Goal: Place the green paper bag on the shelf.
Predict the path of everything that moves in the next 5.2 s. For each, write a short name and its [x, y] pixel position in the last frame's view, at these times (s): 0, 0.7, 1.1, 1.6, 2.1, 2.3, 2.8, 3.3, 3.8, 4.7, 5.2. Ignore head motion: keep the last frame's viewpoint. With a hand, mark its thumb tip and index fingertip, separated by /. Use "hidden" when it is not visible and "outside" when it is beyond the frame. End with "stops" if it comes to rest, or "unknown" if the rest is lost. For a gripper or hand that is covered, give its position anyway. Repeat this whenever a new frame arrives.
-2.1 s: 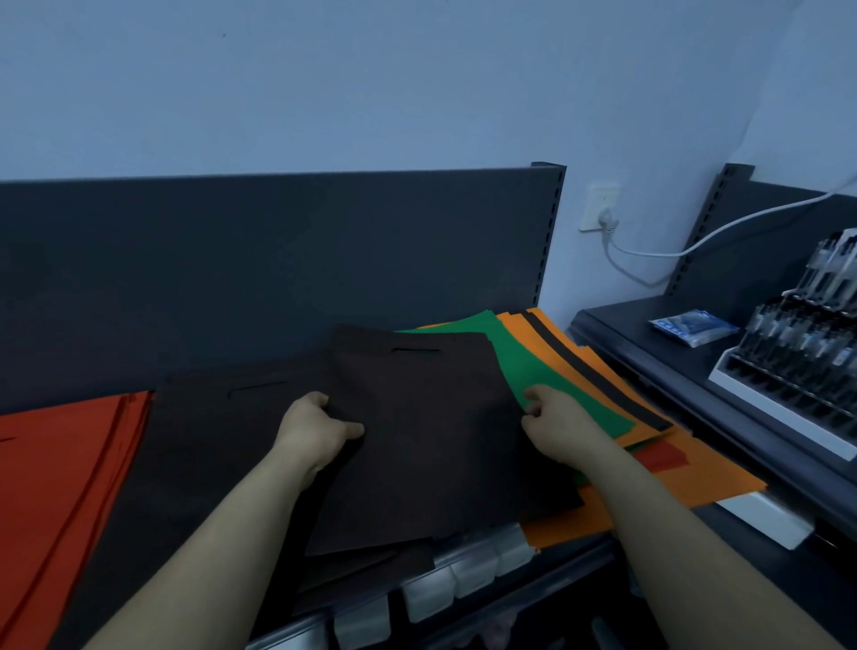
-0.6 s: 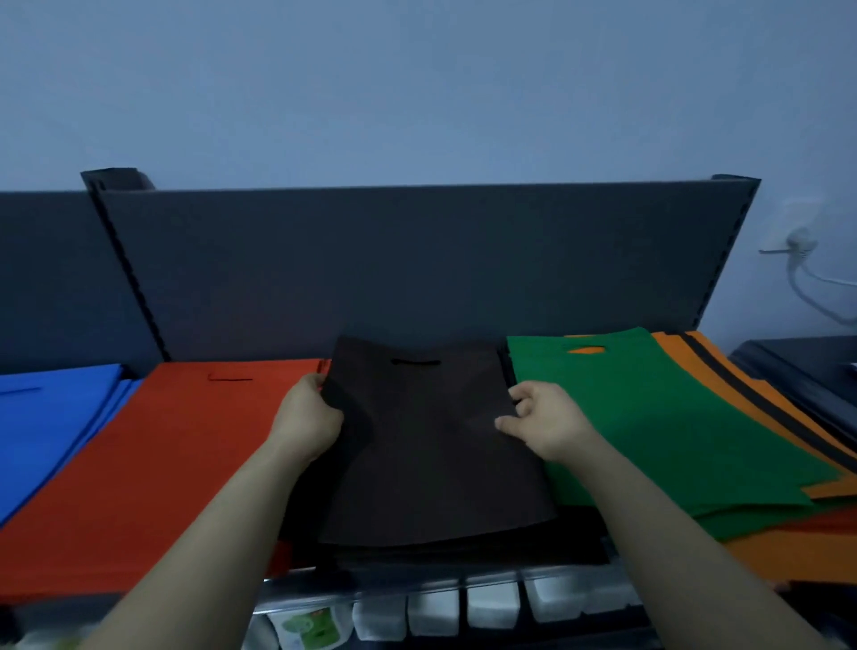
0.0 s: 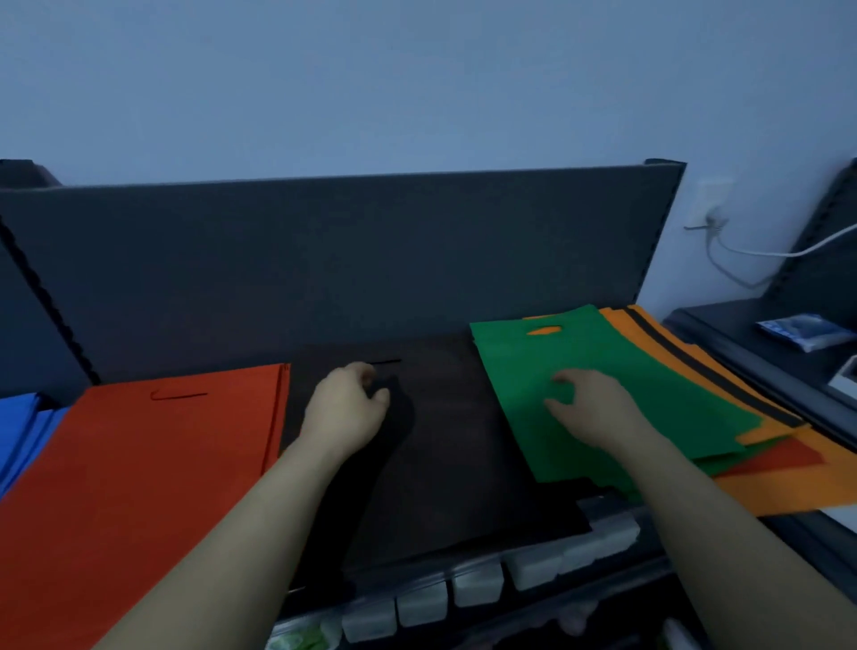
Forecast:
green bags: [609, 389] [565, 403] [565, 406] [556, 406] [557, 411] [565, 405] [497, 382] [159, 515] outside outside outside
left hand: [383, 388]/[371, 368] [502, 391]/[475, 385] [495, 388]/[476, 383] [490, 397]/[468, 387] [500, 405]/[475, 386] [504, 402]/[485, 379] [427, 374]/[398, 350] [75, 509]/[21, 485] outside outside outside
right hand: [545, 398]/[556, 372] [591, 423]/[596, 402] [628, 400]/[630, 408] [623, 401]/[622, 384] [611, 401]/[620, 391] [620, 382]/[628, 359] [554, 366]/[574, 329] [305, 420]/[324, 366] outside outside outside

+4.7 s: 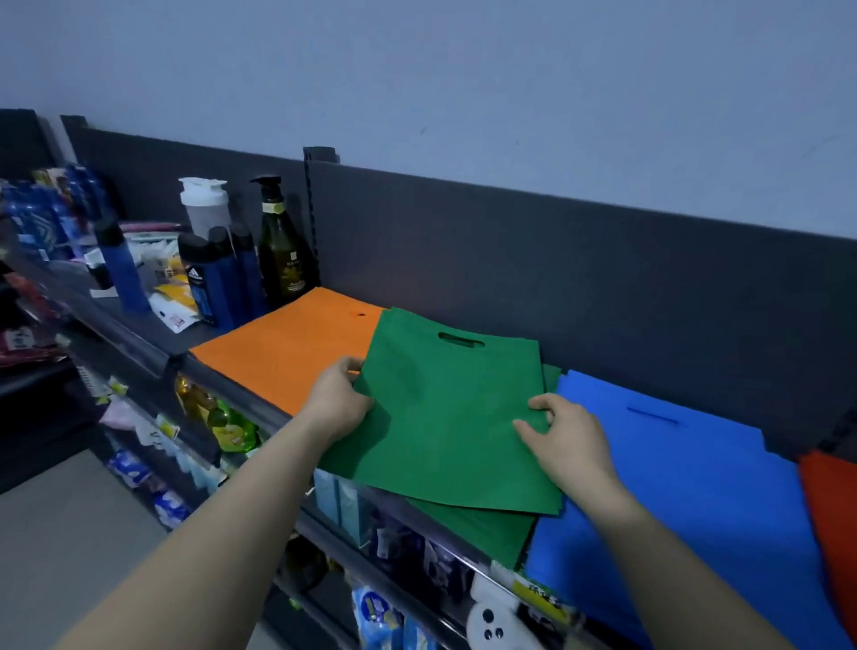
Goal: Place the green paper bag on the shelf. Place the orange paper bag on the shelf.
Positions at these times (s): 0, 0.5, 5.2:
green bags: [449, 413] [430, 405] hidden
right hand: [515, 417]/[530, 399] [484, 435]/[513, 436] unknown

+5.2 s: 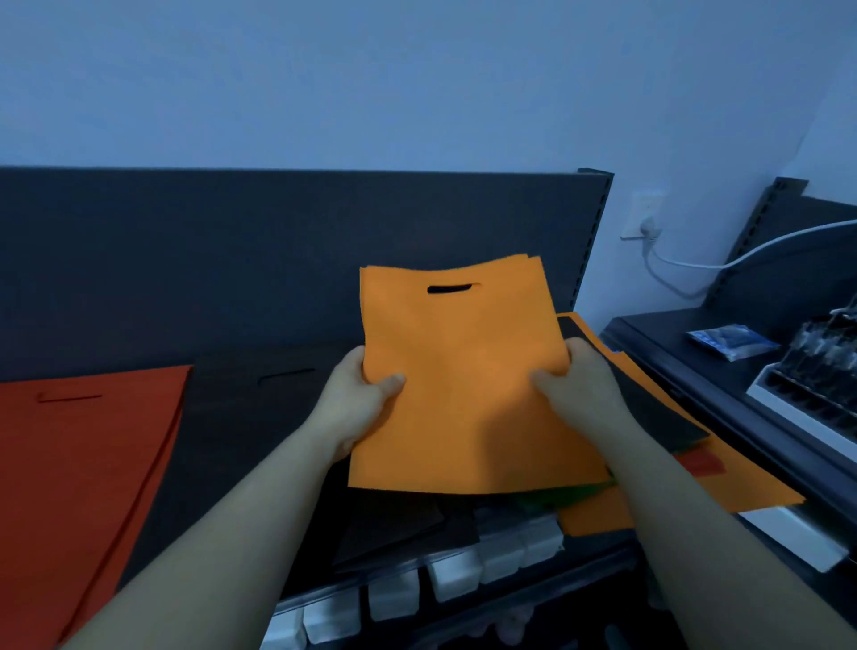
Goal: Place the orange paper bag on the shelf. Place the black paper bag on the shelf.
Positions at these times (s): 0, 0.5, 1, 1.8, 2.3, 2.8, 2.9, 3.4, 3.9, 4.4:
orange bags: [466, 378] [346, 397] outside outside outside outside outside outside outside outside

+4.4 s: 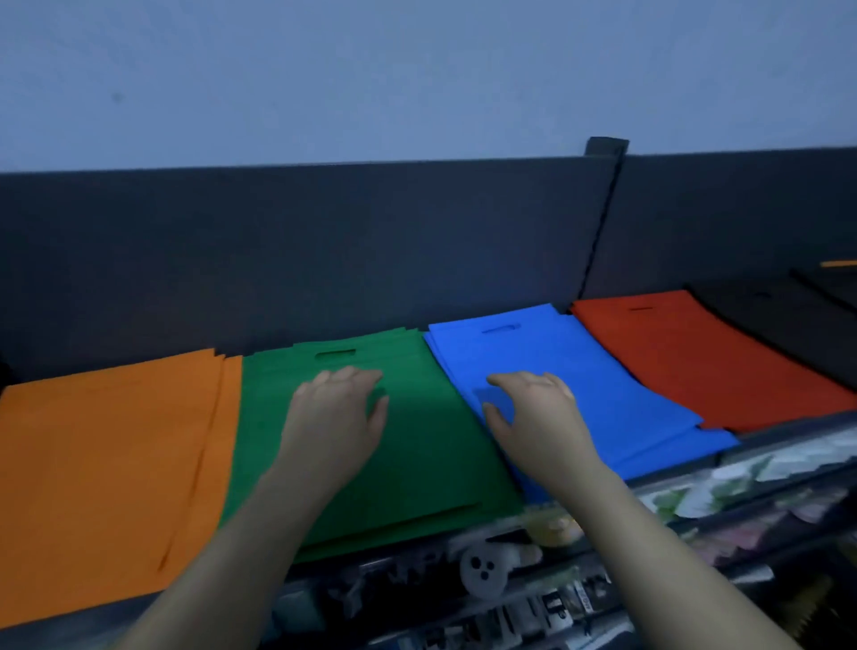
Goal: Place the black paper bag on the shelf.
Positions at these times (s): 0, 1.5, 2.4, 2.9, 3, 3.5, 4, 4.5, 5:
black bags: [837, 288] [837, 288] outside outside outside outside outside outside outside
left hand: [385, 395]/[380, 368] outside/[848, 290] outside outside/[807, 308] outside/[812, 311] outside/[856, 317] outside/[853, 314] outside/[854, 294] outside
right hand: [490, 406]/[492, 390] outside outside outside outside outside outside outside outside

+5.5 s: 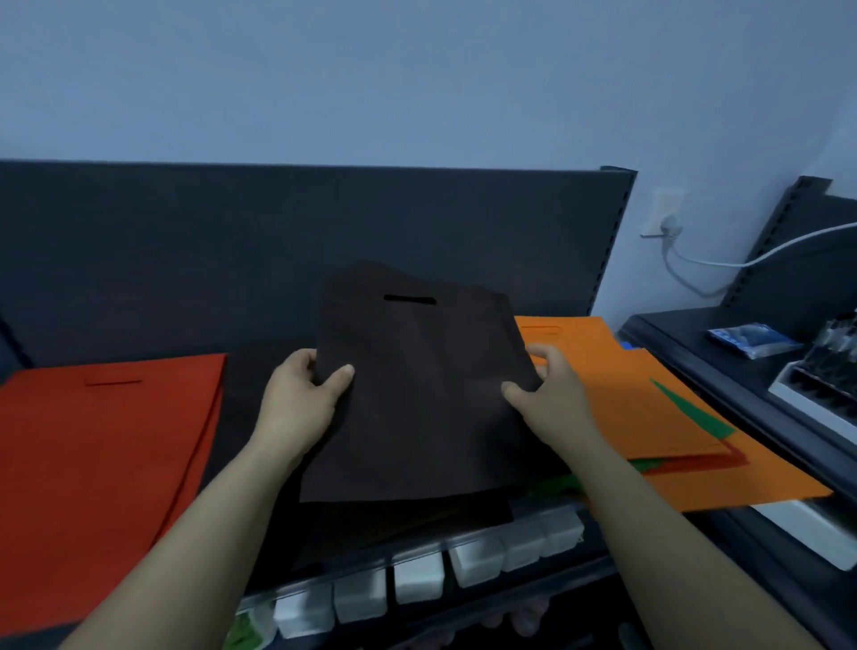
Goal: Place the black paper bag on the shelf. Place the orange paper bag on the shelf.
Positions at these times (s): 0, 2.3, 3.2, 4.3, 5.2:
black bags: [422, 395] [288, 431] stops
orange bags: [609, 391] [528, 392] [506, 350] outside outside
left hand: [351, 361]/[341, 358] [478, 377]/[475, 362] [437, 325]/[430, 309] outside unknown
right hand: [503, 381]/[522, 347] [590, 417]/[627, 407] [590, 352]/[593, 359] outside outside

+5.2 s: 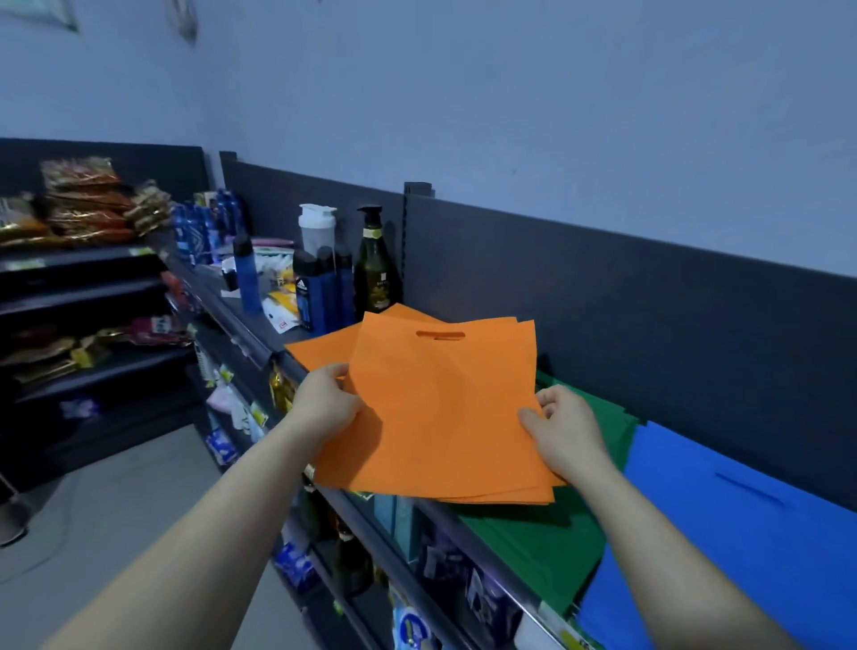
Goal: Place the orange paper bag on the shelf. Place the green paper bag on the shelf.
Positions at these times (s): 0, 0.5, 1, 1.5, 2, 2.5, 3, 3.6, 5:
orange bags: [442, 409] [394, 365] [388, 362] [392, 361] [392, 361] hidden hidden hidden hidden
left hand: [359, 395]/[360, 366] [332, 330]/[341, 309] [332, 326]/[345, 326] [410, 326]/[427, 316] [550, 411]/[578, 397] outside outside unknown
right hand: [522, 405]/[527, 408] [442, 376]/[446, 383] [424, 374]/[425, 382] [489, 382]/[520, 371] [668, 546]/[729, 539] outside unknown

